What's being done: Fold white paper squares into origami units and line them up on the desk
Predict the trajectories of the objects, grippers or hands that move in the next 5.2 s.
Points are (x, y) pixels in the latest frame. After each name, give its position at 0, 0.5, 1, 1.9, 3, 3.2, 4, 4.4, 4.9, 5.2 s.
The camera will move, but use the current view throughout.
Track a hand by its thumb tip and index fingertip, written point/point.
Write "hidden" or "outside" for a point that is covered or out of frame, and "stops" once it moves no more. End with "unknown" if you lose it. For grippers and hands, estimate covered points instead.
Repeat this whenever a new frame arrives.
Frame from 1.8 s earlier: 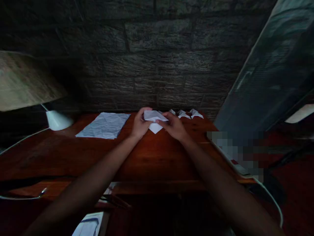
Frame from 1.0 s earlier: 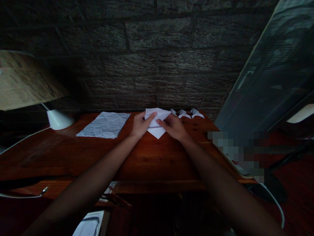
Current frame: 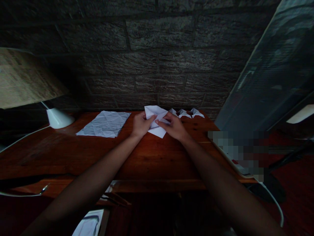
white origami paper: (156, 120) (162, 115) (166, 114) (164, 117) (161, 122) (162, 121) (162, 121) (163, 121) (165, 119) (165, 119)
right hand: (156, 122)/(158, 118) (160, 118)/(161, 114) (162, 114)/(161, 112) (163, 116)/(164, 114) (163, 119)/(160, 115) (162, 116)/(161, 115) (162, 117)/(160, 114) (164, 117)/(160, 114) (166, 114)/(163, 113) (169, 110)/(166, 109)

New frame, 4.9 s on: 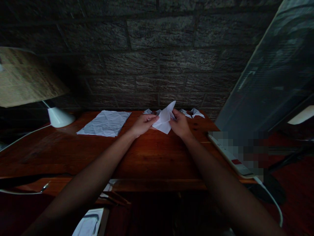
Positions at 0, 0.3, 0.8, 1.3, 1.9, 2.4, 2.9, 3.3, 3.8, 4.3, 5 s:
white origami paper: (165, 119) (165, 119) (167, 119) (163, 115) (164, 121) (161, 123) (166, 120) (169, 118) (171, 115) (169, 114) (164, 113)
left hand: (162, 118)/(162, 122) (162, 118)/(161, 122) (162, 118)/(162, 121) (159, 115)/(159, 117) (160, 117)/(162, 118) (161, 116)/(160, 119) (161, 121)/(162, 121) (160, 121)/(163, 117) (157, 116)/(160, 113) (155, 115)/(156, 112) (151, 111)/(151, 108)
right hand: (166, 114)/(163, 112) (169, 110)/(166, 109) (173, 106)/(169, 109) (164, 111)/(171, 103) (164, 113)/(164, 115) (163, 115)/(164, 115) (168, 110)/(169, 110) (171, 108)/(173, 108) (176, 106)/(178, 107) (175, 106)/(178, 109) (176, 105)/(181, 107)

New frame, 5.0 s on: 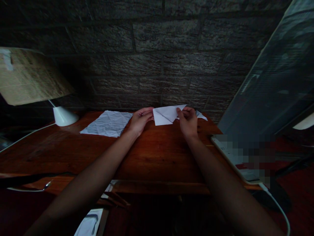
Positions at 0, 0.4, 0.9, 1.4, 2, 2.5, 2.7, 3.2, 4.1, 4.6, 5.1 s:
white origami paper: (166, 115) (164, 128) (164, 127) (165, 128) (164, 130) (165, 131) (165, 132) (166, 132) (167, 135) (166, 133) (166, 132)
left hand: (154, 113)/(154, 109) (159, 115)/(159, 112) (162, 116)/(161, 114) (161, 114)/(162, 115) (162, 114)/(162, 115) (164, 115)/(164, 116) (164, 116)/(164, 117) (164, 116)/(165, 116) (168, 123)/(166, 119) (166, 122)/(166, 119) (166, 121)/(165, 119)
right hand: (179, 107)/(184, 109) (165, 118)/(164, 120) (164, 118)/(162, 113) (165, 118)/(162, 113) (165, 118)/(161, 115) (165, 116)/(162, 116) (165, 115)/(162, 117) (165, 116)/(164, 118) (168, 119)/(165, 120) stops

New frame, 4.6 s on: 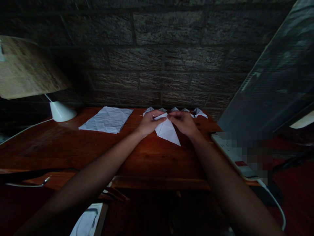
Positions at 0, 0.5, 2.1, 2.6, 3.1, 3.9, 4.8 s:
white origami paper: (167, 130) (167, 129) hidden (164, 120) (164, 112) (169, 112) (163, 113)
right hand: (168, 117)/(166, 118) (168, 117)/(166, 118) (177, 106)/(182, 104) (170, 111)/(180, 106) (165, 113)/(171, 110) (165, 114)/(167, 113) (158, 121)/(159, 114)

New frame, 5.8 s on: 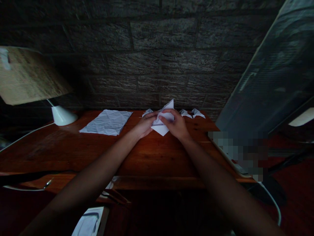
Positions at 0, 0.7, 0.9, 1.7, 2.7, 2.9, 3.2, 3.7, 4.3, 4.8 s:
left hand: (161, 117)/(163, 114) (162, 120)/(161, 120) (162, 120)/(162, 120) (160, 112)/(162, 116) (164, 118)/(160, 116) (164, 119)/(161, 117) (165, 118)/(162, 116) (161, 112)/(159, 119) (156, 116)/(153, 104) (157, 116)/(155, 113)
right hand: (161, 116)/(162, 114) (169, 113)/(173, 102) (167, 114)/(167, 109) (169, 114)/(174, 114) (164, 118)/(162, 118) (166, 117)/(163, 116) (166, 116)/(165, 114) (166, 116)/(164, 111) (167, 117)/(163, 113) (164, 118)/(161, 114)

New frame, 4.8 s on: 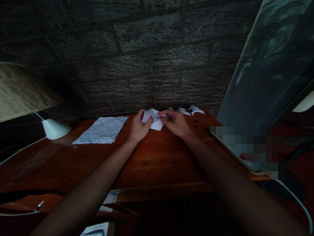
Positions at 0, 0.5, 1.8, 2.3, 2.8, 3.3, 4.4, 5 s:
white origami paper: (154, 119) (157, 122) (158, 123) (158, 123) (159, 126) (156, 124) (157, 119) (158, 120)
left hand: (152, 117)/(150, 114) (153, 117)/(156, 110) (155, 117)/(155, 113) (156, 118)/(156, 114) (159, 119)/(158, 118) (156, 117)/(154, 114) (156, 116)/(156, 115) (156, 117)/(158, 116)

